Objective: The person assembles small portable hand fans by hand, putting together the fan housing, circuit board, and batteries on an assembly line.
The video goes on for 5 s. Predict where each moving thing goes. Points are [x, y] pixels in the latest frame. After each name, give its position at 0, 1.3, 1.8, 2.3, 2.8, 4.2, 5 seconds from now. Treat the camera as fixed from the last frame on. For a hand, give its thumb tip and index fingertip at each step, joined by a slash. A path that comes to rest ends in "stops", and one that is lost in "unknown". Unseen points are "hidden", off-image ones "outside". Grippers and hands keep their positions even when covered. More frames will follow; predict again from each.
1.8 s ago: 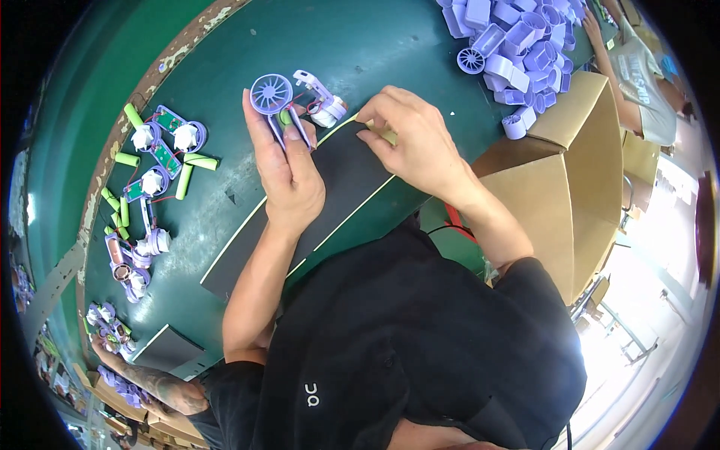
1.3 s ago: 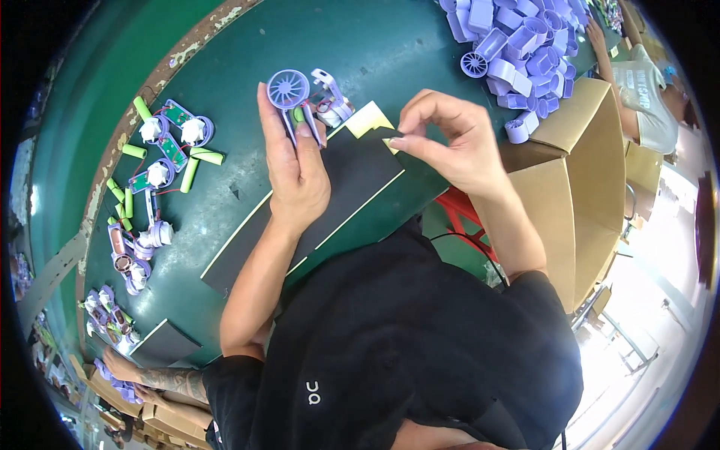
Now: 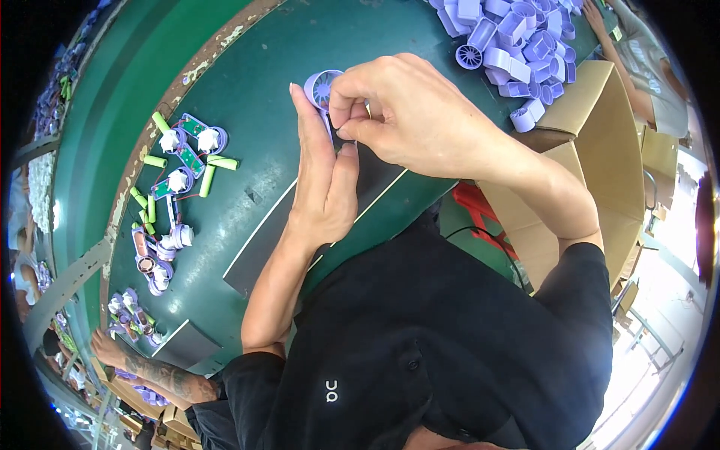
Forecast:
purple fan housing: [324, 103] [336, 104] [338, 110] [343, 110] [329, 107] [326, 112] [370, 124]
fan front panel with circuit board and wired battery: hidden [374, 99] [376, 111] [382, 115] [364, 106] [364, 114] [394, 139]
left hand: [345, 154]/[299, 92] [341, 145]/[305, 81] [337, 136]/[311, 80] [335, 146]/[312, 71] [301, 110]/[311, 80] [342, 137]/[306, 69] [382, 154]/[365, 107]
right hand: [361, 120]/[355, 120] [356, 117]/[354, 46] [341, 116]/[328, 88] [387, 62]/[368, 70] [377, 114]/[365, 59] [366, 115]/[365, 86] [363, 56]/[363, 98]

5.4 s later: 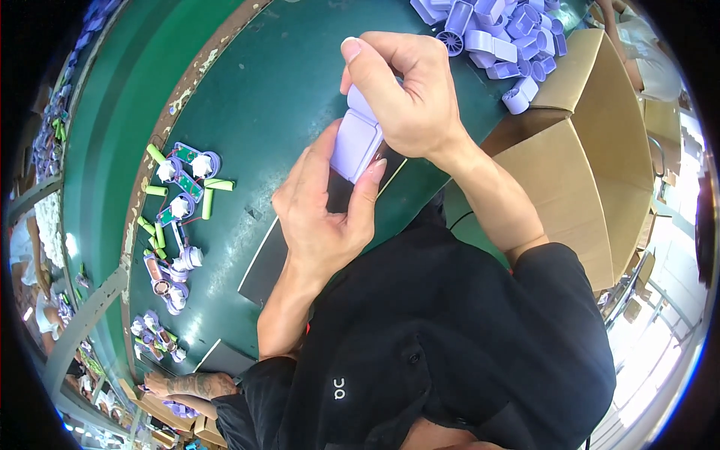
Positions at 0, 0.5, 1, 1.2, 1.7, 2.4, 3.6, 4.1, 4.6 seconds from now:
purple fan housing: [357, 127] [352, 125] [348, 149] [326, 117] [106, 148] [117, 65] [140, 13] [140, 13] hidden
fan front panel with circuit board and wired battery: [376, 144] [367, 142] [361, 161] [315, 132] [88, 168] [116, 58] outside hidden hidden
purple fan housing: hidden hidden hidden hidden hidden hidden [141, 51] [213, 168] [256, 136]
fan front panel with circuit board and wired battery: [197, 160] [197, 160] [197, 160] [197, 160] [197, 160] [225, 135] [353, 72] [385, 72] [396, 83]
left hand: [376, 166]/[338, 125] [372, 156]/[330, 112] [376, 165]/[349, 129] [337, 152]/[339, 124] [103, 189]/[115, 137] [129, 55]/[121, 76] [165, 37]/[157, 28] [234, 168]/[223, 144] [224, 135]/[265, 113]
right hand: [344, 48]/[354, 85] [345, 41]/[347, 93] [299, 84]/[354, 103] [321, 65]/[337, 68] [333, 99]/[349, 99] [239, 136]/[247, 128] [386, 110]/[371, 71] [393, 87]/[397, 63] [428, 98]/[391, 69]

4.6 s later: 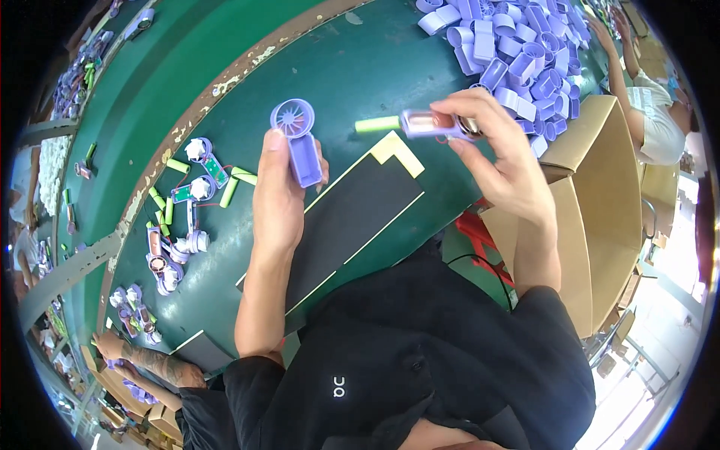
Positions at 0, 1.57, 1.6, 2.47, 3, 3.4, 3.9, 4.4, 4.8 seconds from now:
purple fan housing: [298, 138] [357, 135] [357, 135] [373, 151] [374, 159] [375, 158] [339, 136] [348, 150] [346, 147]
fan front panel with circuit board and wired battery: [441, 124] [423, 113] [423, 114] hidden hidden [419, 149] [372, 134] [382, 141] [375, 131]
left hand: [271, 129]/[309, 120] [360, 157]/[332, 91] [359, 155]/[331, 90] [378, 184]/[365, 105] [363, 189]/[366, 111] [376, 190]/[359, 114] [344, 155]/[319, 97] [352, 162]/[323, 116] [351, 162]/[328, 118]
right hand: [459, 141]/[437, 110] [455, 113]/[413, 90] [455, 116]/[414, 90] [401, 165]/[405, 154] [399, 182]/[391, 158] [400, 166]/[406, 157] [423, 138]/[419, 114] [398, 174]/[396, 156] [403, 173]/[401, 166]

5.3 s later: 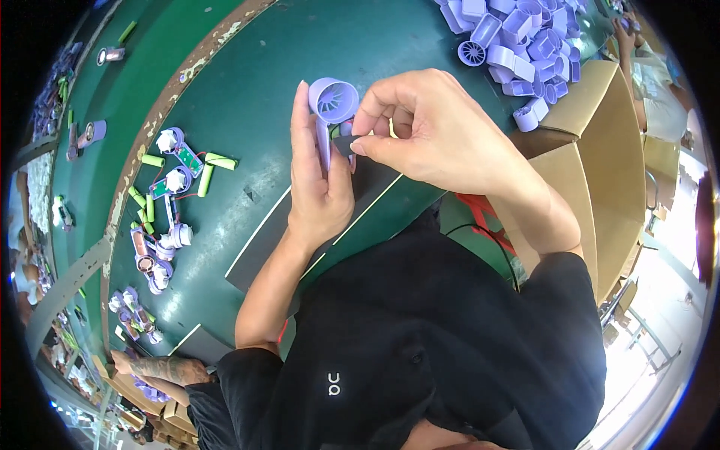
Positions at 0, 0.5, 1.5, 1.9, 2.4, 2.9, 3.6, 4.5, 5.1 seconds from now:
purple fan housing: [331, 118] [334, 121] [330, 110] [325, 107] [346, 123] [342, 118] [345, 128] [334, 115] [329, 112]
fan front panel with circuit board and wired battery: hidden hidden hidden hidden [384, 119] [382, 115] [388, 130] [367, 121] [378, 110]
left hand: [334, 149]/[300, 83] [344, 170]/[301, 93] [344, 151]/[293, 90] [338, 138]/[286, 88] [345, 149]/[305, 86] [343, 140]/[310, 84] [347, 172]/[318, 87] [329, 126]/[318, 81] [342, 129]/[306, 69]
right hand: [374, 141]/[378, 138] [377, 138]/[373, 140] [346, 128]/[341, 127] [337, 133]/[328, 109] [360, 130]/[354, 77] [352, 126]/[336, 93] [396, 87]/[370, 73] [373, 136]/[389, 90] [370, 120]/[382, 82]

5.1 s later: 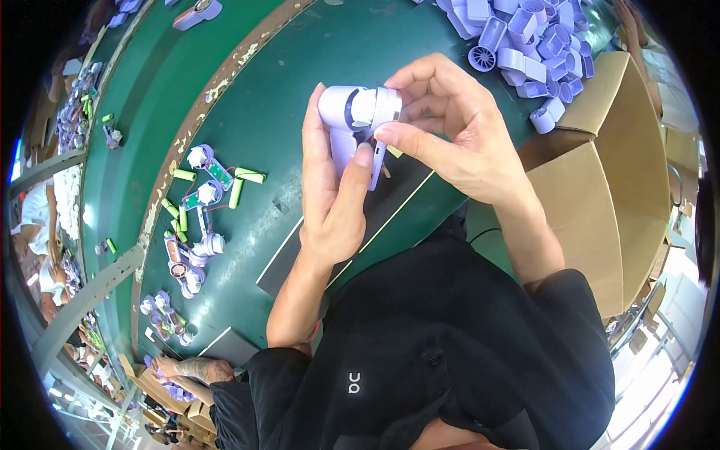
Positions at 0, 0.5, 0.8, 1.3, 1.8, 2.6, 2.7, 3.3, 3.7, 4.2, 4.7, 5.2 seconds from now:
purple fan housing: [341, 129] [355, 129] [366, 137] [400, 152] [278, 114] [118, 73] [133, 58] outside outside outside hidden hidden
fan front panel with circuit board and wired battery: [382, 126] [387, 128] [395, 139] [417, 170] [279, 130] [129, 62] [144, 50] outside outside outside hidden hidden
purple fan housing: hidden hidden hidden hidden hidden hidden hidden outside outside [273, 45] [290, 132] [341, 126]
fan front panel with circuit board and wired battery: [210, 166] [210, 166] [210, 166] [210, 166] [210, 166] [200, 160] [201, 156] [345, 111] [370, 133] [449, 90] [447, 95] [425, 128]
left hand: [358, 143]/[322, 88] [373, 161]/[326, 87] [379, 167]/[337, 93] [412, 178]/[388, 140] [301, 142]/[302, 117] [154, 60]/[159, 60] [168, 49]/[171, 51] outside [417, 5]/outside [276, 78]/[251, 39] [261, 126]/[284, 103] [322, 119]/[341, 92]
right hand: [381, 134]/[390, 97] [382, 129]/[386, 98] [389, 126]/[387, 96] [371, 81]/[395, 113] [415, 59]/[406, 74] [214, 155]/[189, 156] [212, 160]/[199, 160] [360, 136]/[352, 102] [386, 153]/[376, 121] [444, 114]/[448, 89] [458, 114]/[444, 81] [463, 119]/[416, 102]

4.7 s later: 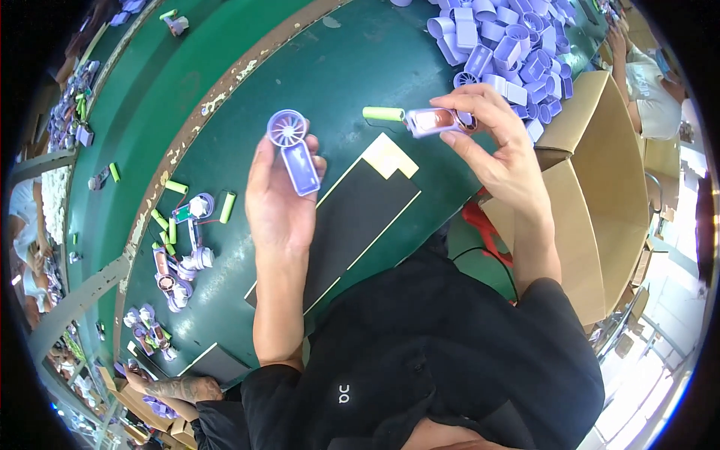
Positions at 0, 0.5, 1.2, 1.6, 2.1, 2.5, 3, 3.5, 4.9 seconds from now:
purple fan housing: [292, 148] [345, 145] [352, 152] [342, 153] [335, 157] [323, 153] [323, 152] [317, 156] [334, 159]
fan front panel with circuit board and wired battery: [441, 120] [430, 150] [397, 104] [385, 118] [362, 129] [376, 127] [361, 138] [336, 134] [354, 125]
small black foam pad: hidden hidden hidden hidden hidden hidden hidden [395, 179] [351, 190]
left hand: [262, 141]/[284, 120] [325, 138]/[341, 113] [339, 152]/[347, 114] [343, 163]/[322, 110] [340, 167]/[310, 111] [332, 165]/[305, 112] [341, 185]/[299, 112] [332, 177]/[287, 128] [346, 198]/[297, 122]
right hand: [448, 137]/[437, 107] [455, 142]/[420, 126] [437, 99]/[393, 69] [428, 115]/[388, 80] [400, 125]/[369, 93] [401, 143]/[393, 103] [390, 152]/[385, 117] [406, 190]/[399, 171] [371, 185]/[375, 178]

